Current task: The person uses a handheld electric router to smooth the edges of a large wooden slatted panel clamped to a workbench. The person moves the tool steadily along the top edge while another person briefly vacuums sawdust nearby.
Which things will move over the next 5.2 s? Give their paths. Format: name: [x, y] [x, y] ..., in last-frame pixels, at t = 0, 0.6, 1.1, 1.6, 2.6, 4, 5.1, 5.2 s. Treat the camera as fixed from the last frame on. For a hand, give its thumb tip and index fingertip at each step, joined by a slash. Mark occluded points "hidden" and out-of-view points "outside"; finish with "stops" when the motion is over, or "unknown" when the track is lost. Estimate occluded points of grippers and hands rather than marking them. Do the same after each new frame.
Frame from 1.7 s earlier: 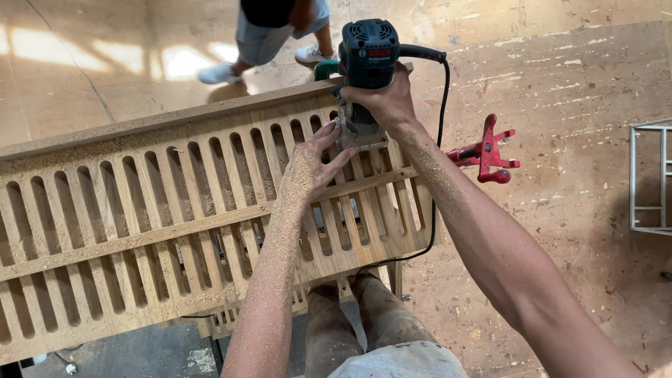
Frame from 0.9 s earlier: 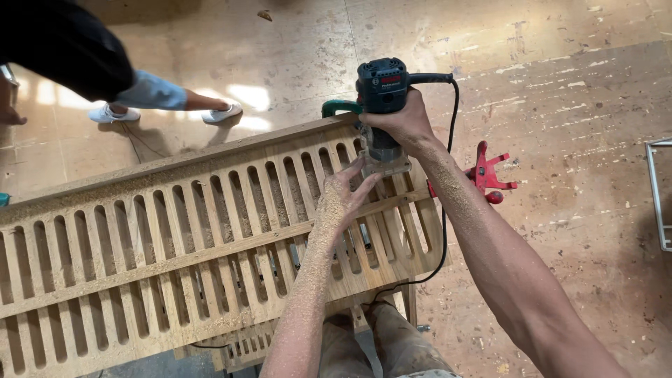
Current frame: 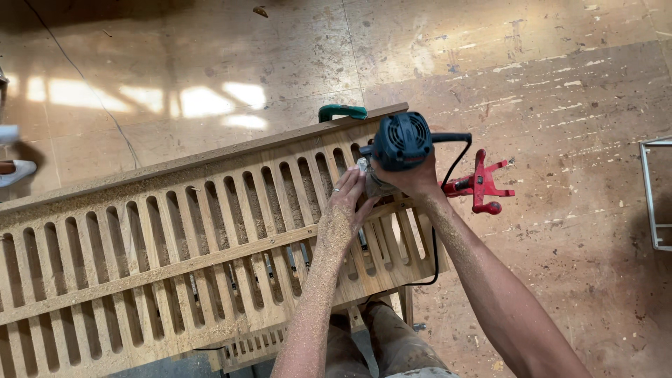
blue Bosch trim router: [397, 149] [399, 165] [394, 142] [382, 130] [394, 147] [388, 140] [400, 168] [403, 167]
left hand: [378, 196]/[365, 175] [375, 196]/[362, 173] [368, 180]/[356, 159] [363, 166]/[353, 149] [364, 197]/[361, 167] [393, 219]/[396, 201] [380, 217]/[372, 198] [380, 218]/[373, 197]
right hand: [364, 158]/[404, 129] [365, 168]/[375, 143] [358, 161]/[357, 146] [351, 152]/[371, 123] [360, 161]/[399, 128] [363, 155]/[384, 125] [374, 184]/[388, 161] [374, 180]/[388, 160]

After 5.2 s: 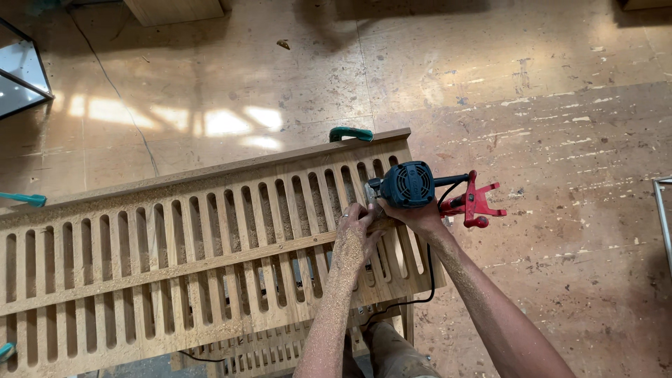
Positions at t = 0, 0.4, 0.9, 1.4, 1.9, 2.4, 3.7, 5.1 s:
blue Bosch trim router: [404, 187] [405, 187] [405, 182] [393, 152] [404, 184] [397, 158] [396, 180] [400, 188]
left hand: [381, 233]/[375, 213] [380, 229]/[368, 199] [380, 224]/[353, 194] [385, 231]/[368, 191] [376, 212]/[364, 187] [375, 194]/[364, 171] [373, 204]/[370, 193] [382, 233]/[367, 198]
right hand: [377, 198]/[392, 181] [371, 195]/[387, 180] [372, 192]/[383, 178] [363, 164]/[377, 149] [368, 197]/[383, 175] [361, 170]/[376, 153] [370, 192]/[392, 167] [375, 200]/[391, 177]

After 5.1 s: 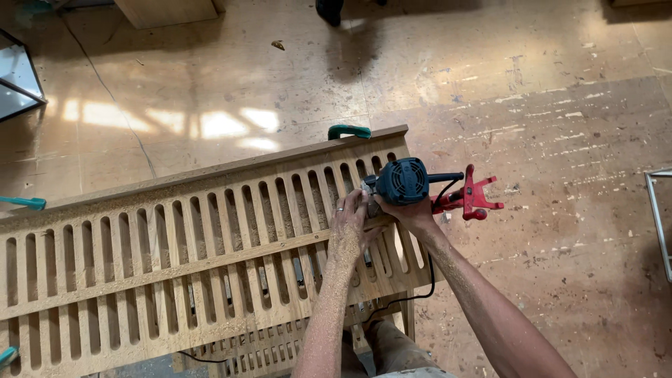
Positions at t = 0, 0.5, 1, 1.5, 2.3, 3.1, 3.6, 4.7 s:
blue Bosch trim router: [399, 184] [399, 166] [380, 147] [383, 147] [394, 185] [390, 151] [388, 144] [397, 177]
left hand: [382, 227]/[366, 194] [387, 226]/[357, 182] [391, 231]/[359, 184] [389, 229]/[357, 183] [373, 230]/[353, 185] [384, 225]/[357, 179] [387, 232]/[355, 183] [425, 229]/[382, 174]
right hand: [374, 196]/[390, 173] [363, 175]/[384, 156] [355, 166]/[374, 149] [358, 172]/[375, 150] [372, 200]/[385, 178] [360, 162]/[386, 142] [361, 161]/[384, 136] [371, 193]/[393, 166]

